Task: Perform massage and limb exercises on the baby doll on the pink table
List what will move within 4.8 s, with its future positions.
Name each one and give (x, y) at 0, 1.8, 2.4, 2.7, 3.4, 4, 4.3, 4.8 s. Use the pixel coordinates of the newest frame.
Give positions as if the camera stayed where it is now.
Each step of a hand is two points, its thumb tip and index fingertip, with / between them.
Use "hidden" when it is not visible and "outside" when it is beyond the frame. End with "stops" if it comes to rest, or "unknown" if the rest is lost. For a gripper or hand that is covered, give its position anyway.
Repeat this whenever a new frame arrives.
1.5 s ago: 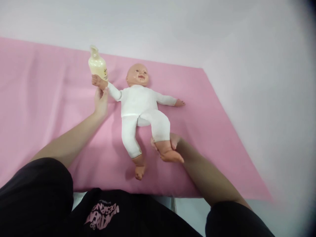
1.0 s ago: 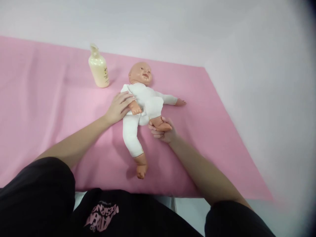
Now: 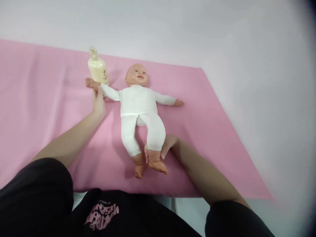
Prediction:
left hand: (98, 85)/(100, 81) (109, 90)/(108, 82) (131, 112)/(138, 108) (120, 98)/(122, 88) (110, 90)/(107, 81) (130, 109)/(136, 106) (123, 102)/(123, 90) (94, 87)/(102, 82)
right hand: (167, 163)/(152, 159) (164, 145)/(150, 149) (155, 121)/(148, 127) (161, 133)/(150, 138) (163, 150)/(151, 154) (153, 116)/(149, 125) (159, 130)/(148, 135) (161, 160)/(149, 161)

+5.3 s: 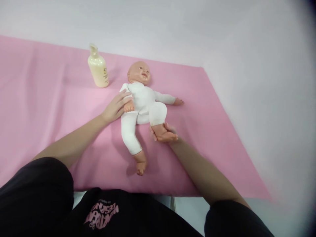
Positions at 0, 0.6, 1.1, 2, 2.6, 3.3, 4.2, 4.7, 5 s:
left hand: (127, 109)/(133, 98) (122, 100)/(121, 85) (99, 84)/(100, 82) (131, 108)/(134, 101) (107, 85)/(103, 81) (127, 104)/(127, 92) unknown
right hand: (164, 123)/(153, 133) (161, 134)/(149, 141) (167, 162)/(147, 157) (155, 117)/(149, 125) (164, 150)/(149, 153) (161, 118)/(152, 125) (164, 147)/(148, 149) (167, 164)/(149, 158) (169, 148)/(152, 149)

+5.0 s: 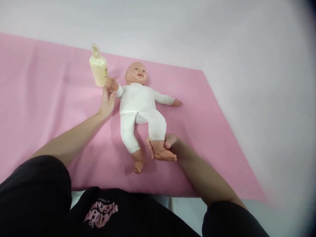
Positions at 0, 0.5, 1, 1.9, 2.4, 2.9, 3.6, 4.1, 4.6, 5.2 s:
left hand: (115, 92)/(114, 82) (130, 107)/(135, 101) (110, 89)/(109, 81) (127, 105)/(129, 94) (130, 107)/(134, 101) (105, 86)/(111, 82) (121, 98)/(121, 86) (130, 107)/(136, 103) (109, 86)/(104, 78) (122, 97)/(121, 86)
right hand: (168, 148)/(151, 149) (156, 114)/(148, 123) (160, 135)/(143, 139) unknown

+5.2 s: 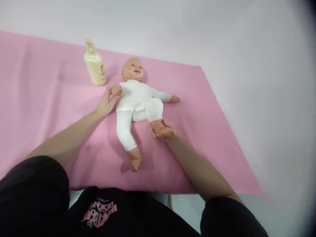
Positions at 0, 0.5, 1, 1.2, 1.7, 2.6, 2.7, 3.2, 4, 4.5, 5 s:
left hand: (119, 95)/(118, 84) (127, 105)/(131, 100) unknown
right hand: (159, 118)/(151, 131) (151, 112)/(147, 123) (156, 146)/(144, 149) (154, 154)/(147, 154) (161, 120)/(149, 133) (162, 143)/(147, 149) (161, 151)/(148, 154) (168, 151)/(149, 151) (150, 116)/(148, 125) unknown

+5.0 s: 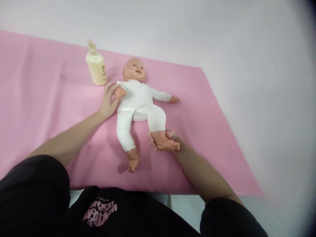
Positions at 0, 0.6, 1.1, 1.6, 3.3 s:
left hand: (121, 99)/(120, 85) (128, 104)/(131, 96) (103, 82)/(105, 76) (113, 92)/(110, 80) (117, 95)/(117, 83)
right hand: (169, 135)/(153, 141) (152, 115)/(147, 124) (156, 152)/(143, 153) (157, 124)/(148, 132) unknown

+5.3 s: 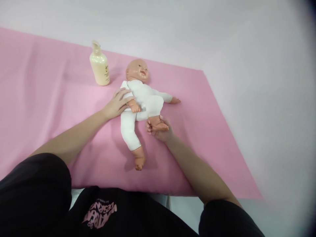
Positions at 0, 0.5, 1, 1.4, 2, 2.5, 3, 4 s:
right hand: (160, 116)/(150, 124) (158, 143)/(146, 146) (165, 141)/(152, 146) (165, 112)/(158, 122) (156, 144)/(146, 144) (151, 155)/(145, 151) (150, 154)/(146, 150) (174, 97)/(173, 95)

